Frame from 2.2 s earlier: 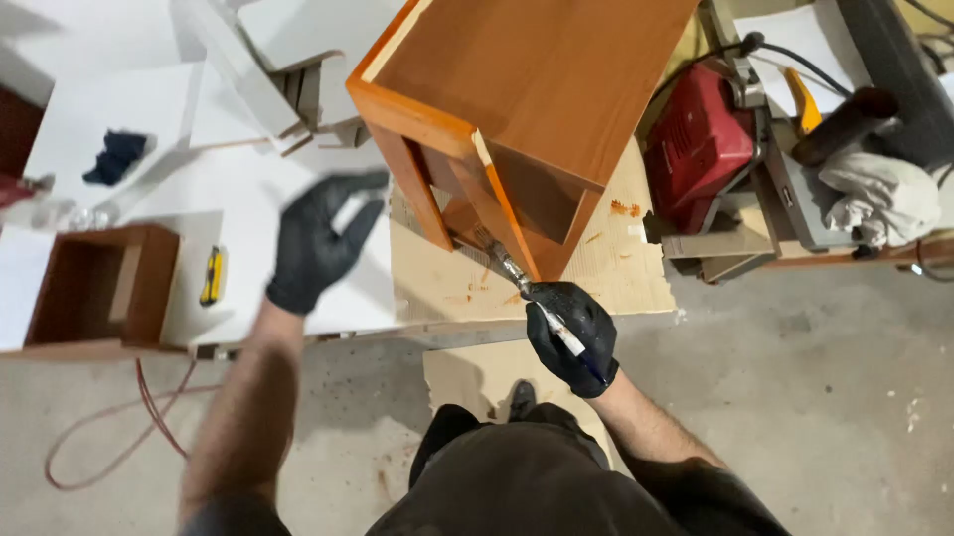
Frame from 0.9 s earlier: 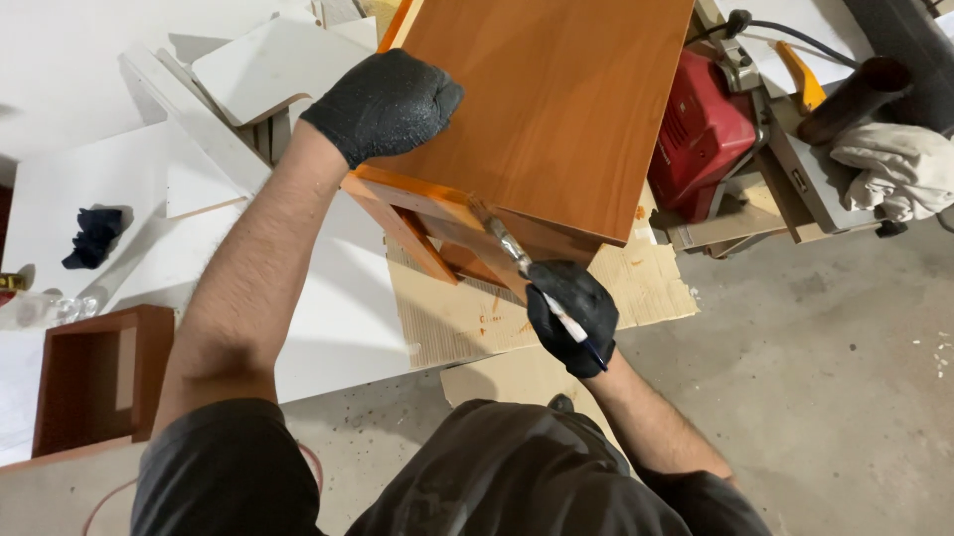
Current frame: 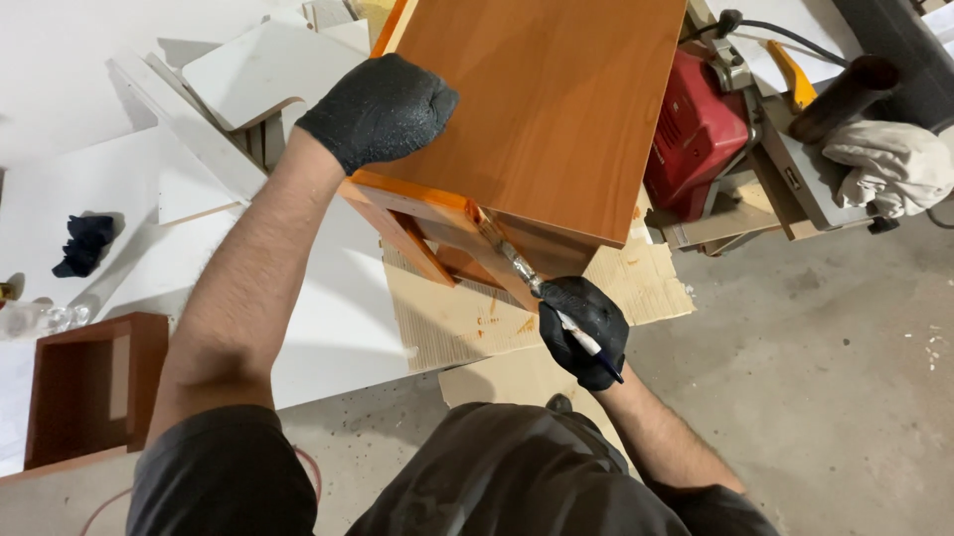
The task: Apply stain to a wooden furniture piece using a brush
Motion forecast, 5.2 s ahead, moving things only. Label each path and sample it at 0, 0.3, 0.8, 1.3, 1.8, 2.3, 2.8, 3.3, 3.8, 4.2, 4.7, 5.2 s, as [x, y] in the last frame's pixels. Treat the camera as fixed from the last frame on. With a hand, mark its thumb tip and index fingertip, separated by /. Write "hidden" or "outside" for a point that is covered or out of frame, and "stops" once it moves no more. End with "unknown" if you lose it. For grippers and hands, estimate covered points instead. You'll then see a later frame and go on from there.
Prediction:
paintbrush with white and blue handle: [546, 301] [546, 296] [536, 291] [541, 296] [540, 298] [546, 302] [531, 296] [535, 293] [523, 283] [528, 291] [614, 343] [661, 341]
left hand: [438, 99]/[408, 115] [437, 101]/[412, 119] [442, 96]/[411, 116] [440, 100]/[412, 115] [440, 97]/[413, 117] [446, 96]/[417, 115] [447, 95]/[416, 118] [450, 95]/[421, 114] [451, 96]/[423, 114] [450, 94]/[421, 114] [469, 130]/[444, 124] [486, 193]/[476, 153]
right hand: [547, 295]/[546, 291] [551, 294]/[539, 288] [533, 290]/[530, 284] [533, 296]/[535, 289] [541, 303]/[546, 303] [548, 300]/[539, 290] [522, 291]/[517, 276] [527, 288]/[523, 280] [514, 279]/[509, 265] [517, 282]/[514, 273] [609, 334]/[599, 338] [667, 343]/[665, 342]

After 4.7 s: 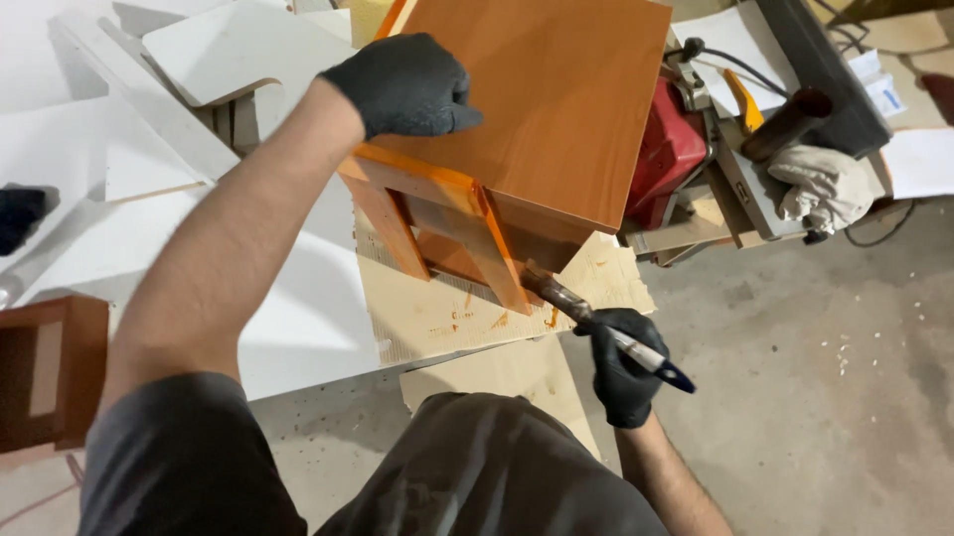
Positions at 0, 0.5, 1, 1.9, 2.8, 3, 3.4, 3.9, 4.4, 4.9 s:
paintbrush with white and blue handle: [604, 328] [647, 325] [662, 328] [670, 325] [678, 340] [668, 338] [569, 332] [487, 304] [501, 294] [502, 298]
left hand: [472, 119]/[445, 112] [487, 180]/[478, 142] [488, 188]/[482, 140] [500, 187]/[484, 153] [511, 201]/[502, 163] [544, 212]/[510, 172] [424, 90]/[459, 82] [436, 359]/[450, 366] [420, 359]/[440, 363] [420, 356]/[433, 364]
right hand: [599, 319]/[589, 323] [653, 327]/[650, 327] [667, 325]/[664, 330] [680, 327]/[677, 331] [686, 348]/[680, 341] [678, 347]/[678, 343] [574, 335]/[568, 338] [483, 306]/[477, 303] [491, 293]/[494, 284] [492, 292]/[489, 288]

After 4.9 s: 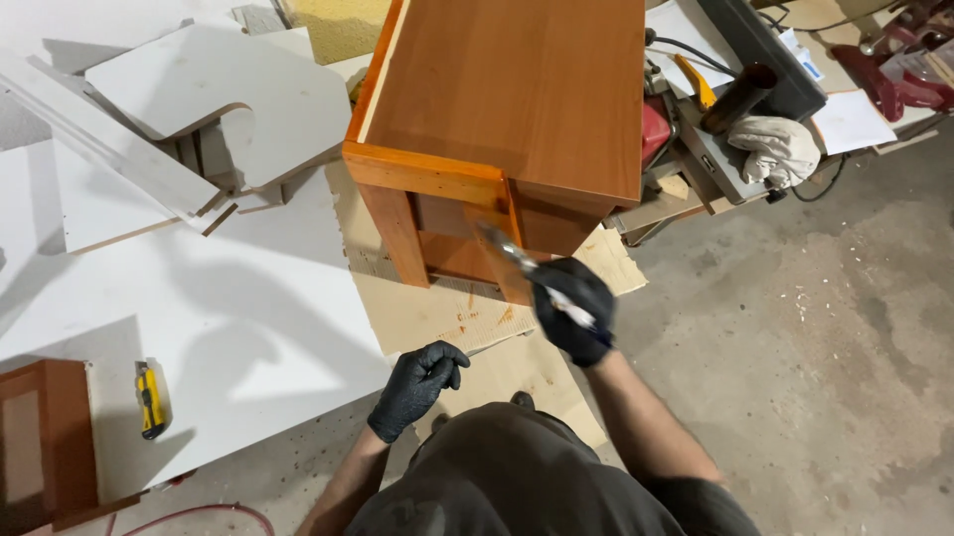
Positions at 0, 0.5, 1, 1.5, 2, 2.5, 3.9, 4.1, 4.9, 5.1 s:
paintbrush with white and blue handle: [543, 283] [552, 262] [577, 285] [580, 286] [542, 247] [600, 252] [533, 294] [522, 265] [623, 296] [678, 298]
left hand: [451, 358]/[466, 364] [461, 354]/[478, 359] [470, 356]/[487, 359] [479, 354]/[495, 357] [482, 356]/[497, 358] [480, 353]/[497, 357] [476, 360]/[492, 359] [469, 361]/[485, 362] [474, 377]/[488, 381] [513, 368]/[518, 374]
right hand: [531, 279]/[529, 275] [517, 271]/[515, 266] [549, 285]/[547, 276] [560, 275]/[561, 267] [543, 232]/[545, 225] [592, 239]/[598, 234] [526, 294]/[520, 286] [516, 259]/[508, 248] [635, 296]/[633, 296] [680, 308]/[684, 305]

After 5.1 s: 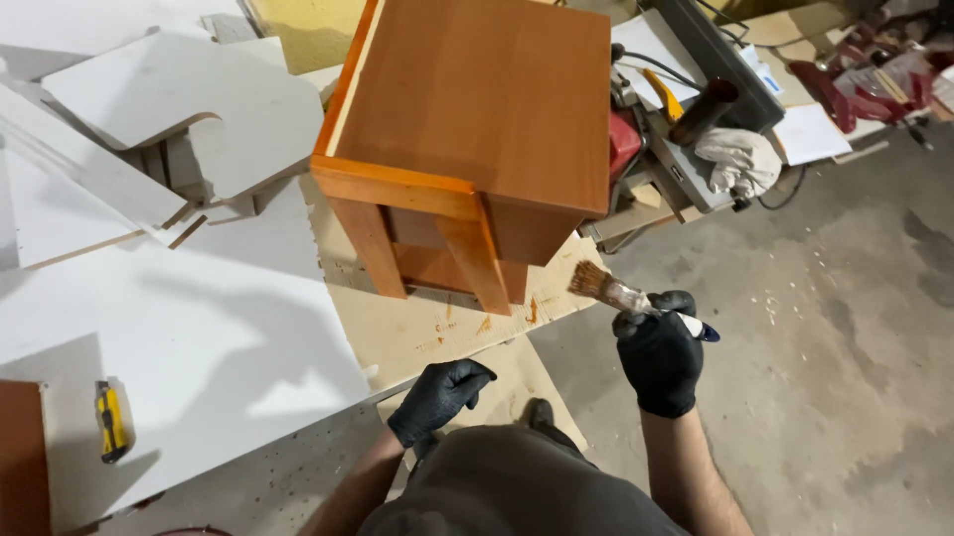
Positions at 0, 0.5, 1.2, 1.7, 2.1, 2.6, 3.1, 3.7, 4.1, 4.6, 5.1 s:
paintbrush with white and blue handle: [644, 304] [746, 206] [753, 111] [703, 100] [762, 86] [768, 143] [783, 162] [935, 152] [927, 157] [810, 203] [797, 393]
wooden nightstand: [465, 143] [465, 143] [476, 127] [463, 127] [430, 147] [440, 132] [532, 247] stops
dark stain can: [702, 112] [702, 112] [702, 112] [702, 112] [702, 112] [702, 112] [702, 112] [689, 107] [693, 122] [672, 262] [622, 386]
left hand: [485, 377]/[490, 383] [623, 328]/[622, 346] [550, 147]/[539, 135] [515, 136]/[499, 131] [476, 233]/[461, 231] [459, 244]/[444, 241] [497, 261]/[489, 258] [724, 127]/[679, 99] [734, 122]/[705, 99] [707, 268]/[670, 242] [653, 394]/[615, 369]
right hand: [646, 314]/[649, 311] [775, 214]/[763, 212] [774, 134]/[758, 123] [729, 109]/[733, 110] [789, 105]/[782, 99] [796, 152]/[787, 174] [793, 176]/[770, 174] [951, 159]/[945, 157] [936, 158]/[931, 157] [799, 216]/[820, 195] [787, 406]/[786, 389]

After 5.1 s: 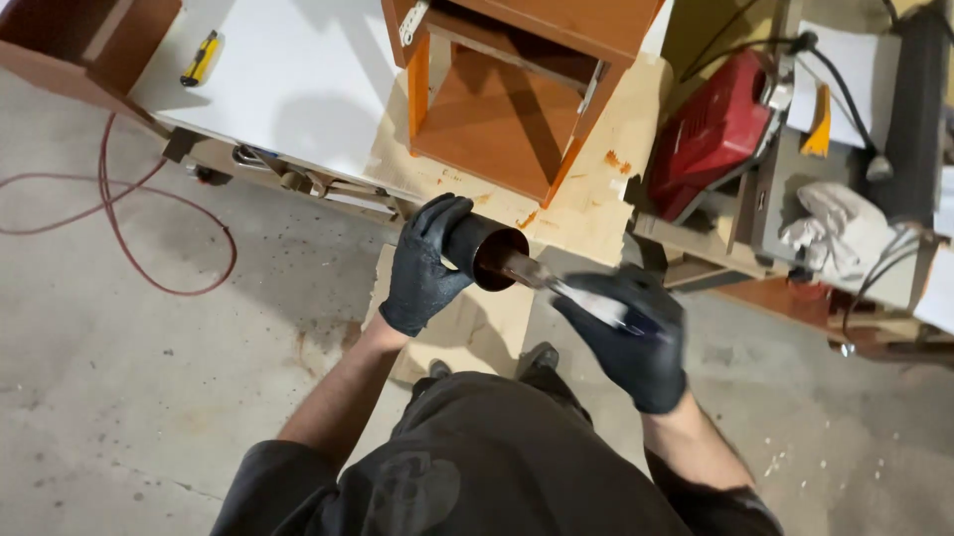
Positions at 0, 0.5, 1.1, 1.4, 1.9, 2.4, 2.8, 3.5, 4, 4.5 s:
paintbrush with white and blue handle: [574, 295] [495, 289] [584, 281] [610, 299] [587, 314] [572, 270] [663, 212] outside outside outside
dark stain can: [486, 250] [453, 274] [462, 269] [465, 266] [465, 270] [444, 264] [406, 192] outside outside outside
left hand: [493, 259]/[474, 201] [466, 283]/[446, 227] [468, 287]/[449, 232] [471, 286]/[454, 231] [467, 293]/[454, 230] [455, 285]/[437, 223] [427, 231]/[403, 165] [354, 16]/outside outside outside
right hand: [557, 300]/[567, 282] [478, 287]/[488, 273] [563, 277]/[579, 269] [586, 294]/[603, 286] [577, 329]/[576, 320] [573, 265]/[581, 259] [663, 209]/[697, 195] outside outside outside

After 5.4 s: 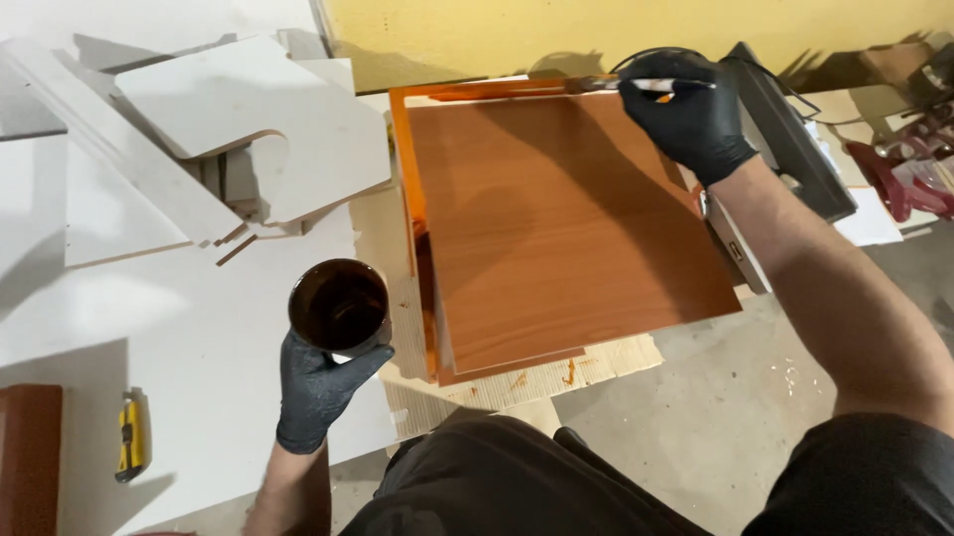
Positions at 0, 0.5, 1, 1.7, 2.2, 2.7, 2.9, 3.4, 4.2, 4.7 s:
paintbrush with white and blue handle: [634, 85] [562, 76] [684, 80] [691, 81] [684, 89] [614, 89] [587, 90] [504, 93] [529, 91] [624, 87]
dark stain can: [341, 308] [343, 315] [343, 307] [335, 310] [336, 306] [327, 313] [322, 316] [306, 325] [312, 321] [328, 308]
left hand: [390, 350]/[364, 308] [389, 354]/[364, 312] [388, 345]/[361, 297] [382, 349]/[360, 312] [382, 345]/[358, 303] [376, 351]/[353, 315] [372, 354]/[343, 315] [360, 361]/[320, 312] [367, 358]/[336, 314] [381, 347]/[352, 301]
right hand: [624, 82]/[625, 80] [552, 77]/[547, 76] [669, 80]/[674, 78] [675, 81]/[677, 75] [669, 87]/[672, 84] [599, 85]/[599, 85] [572, 86]/[569, 86] [486, 91]/[485, 88] [516, 92]/[512, 88] [610, 80]/[613, 80]

